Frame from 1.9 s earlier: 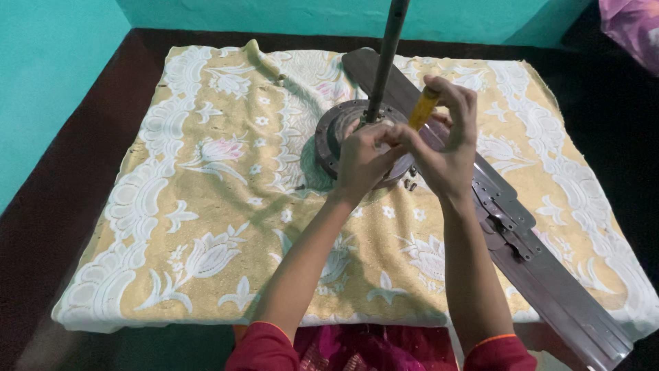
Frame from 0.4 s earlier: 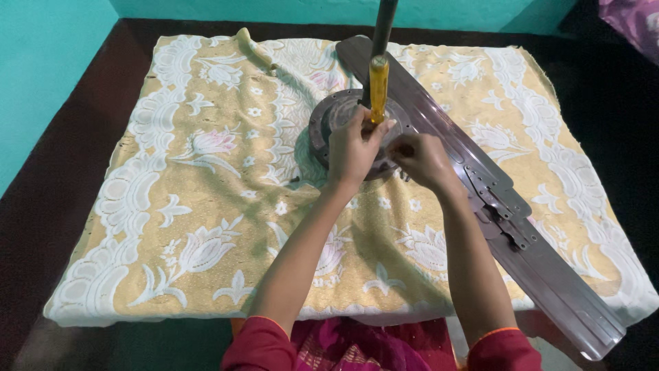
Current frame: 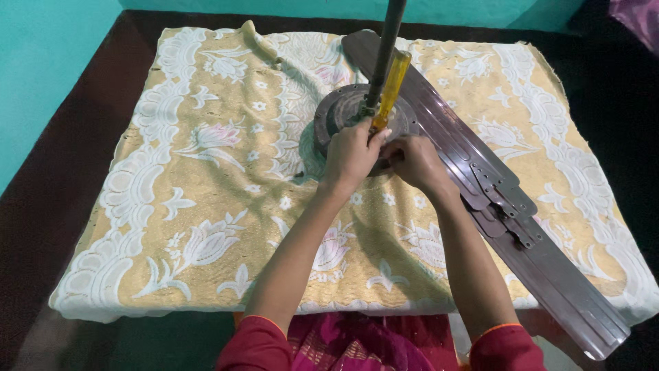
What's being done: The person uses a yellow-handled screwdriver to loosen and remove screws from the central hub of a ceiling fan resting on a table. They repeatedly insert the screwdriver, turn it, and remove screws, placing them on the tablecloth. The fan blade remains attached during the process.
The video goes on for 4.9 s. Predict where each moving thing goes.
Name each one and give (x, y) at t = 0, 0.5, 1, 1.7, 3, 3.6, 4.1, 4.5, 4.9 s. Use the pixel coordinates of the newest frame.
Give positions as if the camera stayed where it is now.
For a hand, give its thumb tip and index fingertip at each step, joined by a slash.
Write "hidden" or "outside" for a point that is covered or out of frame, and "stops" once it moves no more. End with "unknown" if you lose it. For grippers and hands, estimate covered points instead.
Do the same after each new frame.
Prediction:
yellow-handled screwdriver: (387, 101) (403, 114) (322, 91) (361, 108) (395, 118) (403, 128) (403, 107) (426, 84) (415, 106)
ceiling fan motor hub with downrod: (362, 126) (366, 128) (372, 132) (366, 128) (366, 131) (366, 132) (369, 139) stops
left hand: (388, 127)/(379, 124) (400, 141)/(387, 137) (333, 113)/(333, 117) (356, 132)/(357, 133) (369, 136)/(364, 139) (330, 134)/(328, 131) (368, 174)/(360, 174) (321, 143)/(299, 131) (338, 167)/(326, 172)
right hand: (393, 160)/(384, 152) (413, 159)/(410, 153) (387, 145)/(382, 133) (407, 170)/(400, 175) (394, 130)/(402, 108) (389, 137)/(401, 123) (401, 118)/(402, 106) (419, 84)/(425, 70) (402, 103)/(413, 97)

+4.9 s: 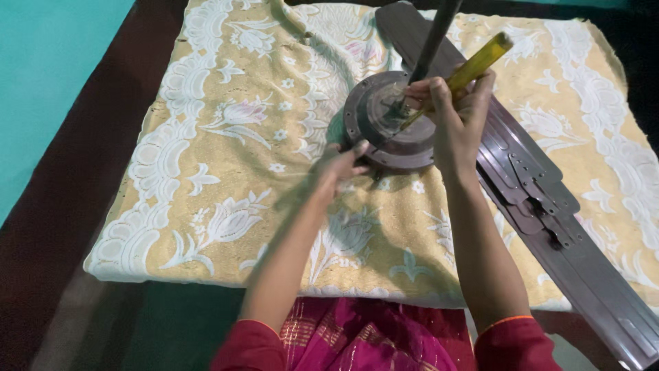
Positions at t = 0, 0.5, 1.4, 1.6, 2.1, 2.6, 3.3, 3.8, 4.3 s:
yellow-handled screwdriver: (456, 82) (477, 92) (473, 106) (461, 107) (440, 101) (466, 103) (471, 104) (464, 102) (462, 105)
ceiling fan motor hub with downrod: (396, 121) (399, 116) (406, 110) stops
left hand: (362, 146)/(348, 150) (379, 143)/(341, 103) (441, 156)/(434, 145) (428, 162)/(425, 149) (426, 157)/(426, 146) (425, 150)/(432, 137) stops
right hand: (441, 80)/(455, 72) (452, 89)/(485, 83) (453, 101)/(485, 91) (442, 106)/(477, 86) (452, 97)/(460, 74) (470, 95)/(489, 50) (473, 99)/(504, 56) (467, 99)/(493, 48) (465, 103)/(484, 54)

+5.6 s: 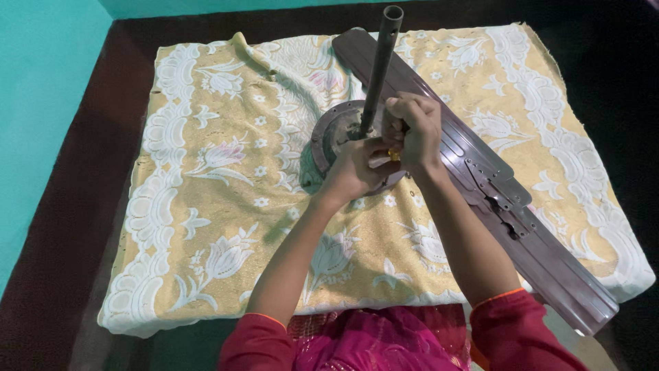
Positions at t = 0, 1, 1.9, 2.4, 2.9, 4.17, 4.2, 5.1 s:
yellow-handled screwdriver: (397, 147) (402, 150) (417, 139) (415, 146) (411, 150) (424, 140) (424, 140) (417, 146)
left hand: (400, 166)/(398, 147) (397, 203)/(398, 150) (390, 192)/(394, 154) (398, 185)/(397, 144) (419, 165)/(418, 155) (384, 190)/(398, 157) (384, 189)/(399, 157) (385, 194)/(401, 138)
right hand: (396, 104)/(405, 125) (400, 121)/(412, 140) (429, 99)/(434, 118) (426, 110)/(441, 128) (433, 125)/(445, 141) (462, 93)/(454, 125) (463, 94)/(454, 126) (440, 122)/(451, 138)

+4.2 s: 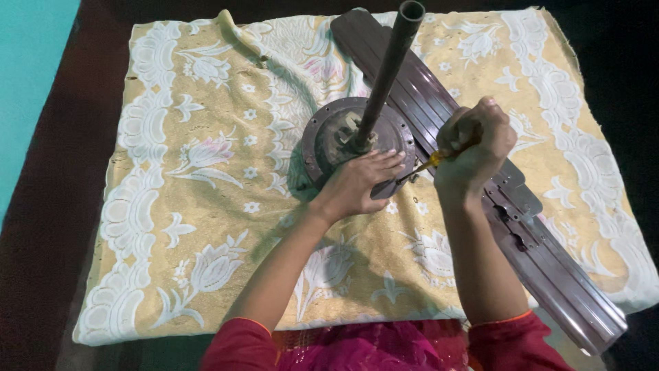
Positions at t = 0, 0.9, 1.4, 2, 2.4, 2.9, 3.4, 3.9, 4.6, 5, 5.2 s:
yellow-handled screwdriver: (439, 156) (429, 161) (430, 154) (441, 160) (439, 160) (435, 160) (427, 166) (420, 170) (431, 164) (427, 160) (420, 162)
left hand: (387, 199)/(404, 165) (387, 204)/(408, 144) (391, 199)/(415, 152) (389, 201)/(410, 152) (384, 198)/(410, 154) (385, 200)/(410, 153) (395, 210)/(410, 154) (384, 199)/(410, 136) (388, 198)/(412, 152) (384, 197)/(407, 136) (380, 194)/(403, 128)
right hand: (489, 105)/(475, 141) (459, 136)/(469, 154) (456, 102)/(459, 132) (488, 109)/(480, 143) (484, 108)/(476, 142) (476, 108)/(472, 143) (462, 126)/(470, 149) (454, 155)/(465, 160) (467, 121)/(461, 156) (461, 123)/(469, 152) (461, 138)/(471, 157)

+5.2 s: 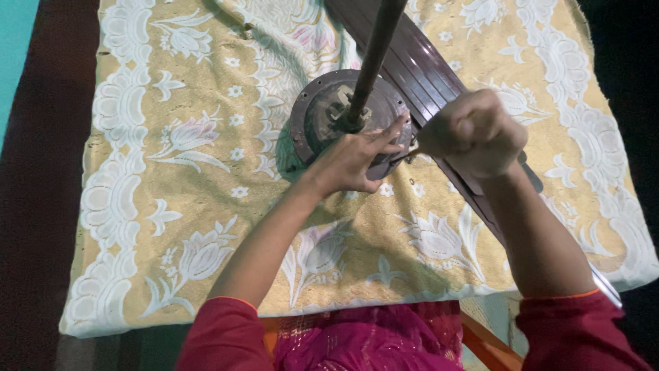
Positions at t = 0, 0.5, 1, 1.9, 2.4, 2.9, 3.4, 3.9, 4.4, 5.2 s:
yellow-handled screwdriver: (421, 148) (427, 145) (433, 121) (419, 110) (428, 112) (428, 113) (431, 110) (432, 115) (426, 116) (439, 112)
left hand: (378, 180)/(403, 110) (398, 185)/(417, 134) (421, 137)/(420, 124) (424, 131)/(420, 116) (430, 133)/(424, 114) (430, 135)/(432, 114) (431, 133)/(428, 115) (428, 139)/(431, 94) (429, 144)/(424, 132) (433, 139)/(427, 119)
right hand: (467, 124)/(477, 144) (466, 101)/(476, 117) (447, 78)/(445, 79) (435, 99)/(438, 81) (427, 104)/(445, 53) (430, 111)/(456, 59) (429, 118)/(444, 70) (434, 118)/(444, 80) (429, 125)/(440, 81) (424, 115)/(454, 65)

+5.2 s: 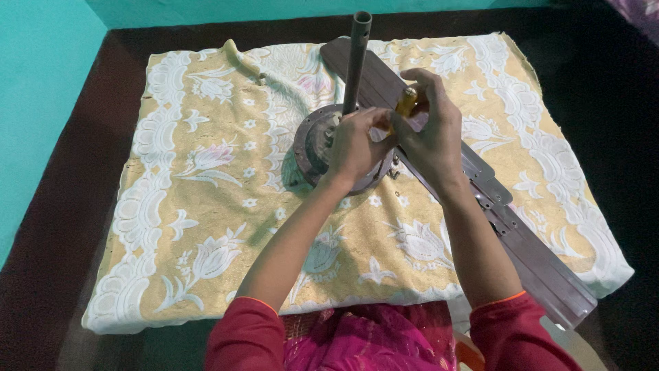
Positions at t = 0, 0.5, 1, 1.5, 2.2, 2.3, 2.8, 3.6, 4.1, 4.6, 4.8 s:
yellow-handled screwdriver: (402, 112) (400, 111) (396, 112) (396, 110) (403, 108) (403, 105) (403, 107) (394, 108) (393, 109) (390, 107) (391, 104)
right hand: (390, 113)/(403, 74) (391, 113)/(406, 79) (396, 115)/(397, 70) (385, 116)/(408, 81) (384, 114)/(418, 63) (390, 113)/(413, 69) (391, 111)/(409, 58) (381, 111)/(402, 65) (384, 112)/(396, 62) stops

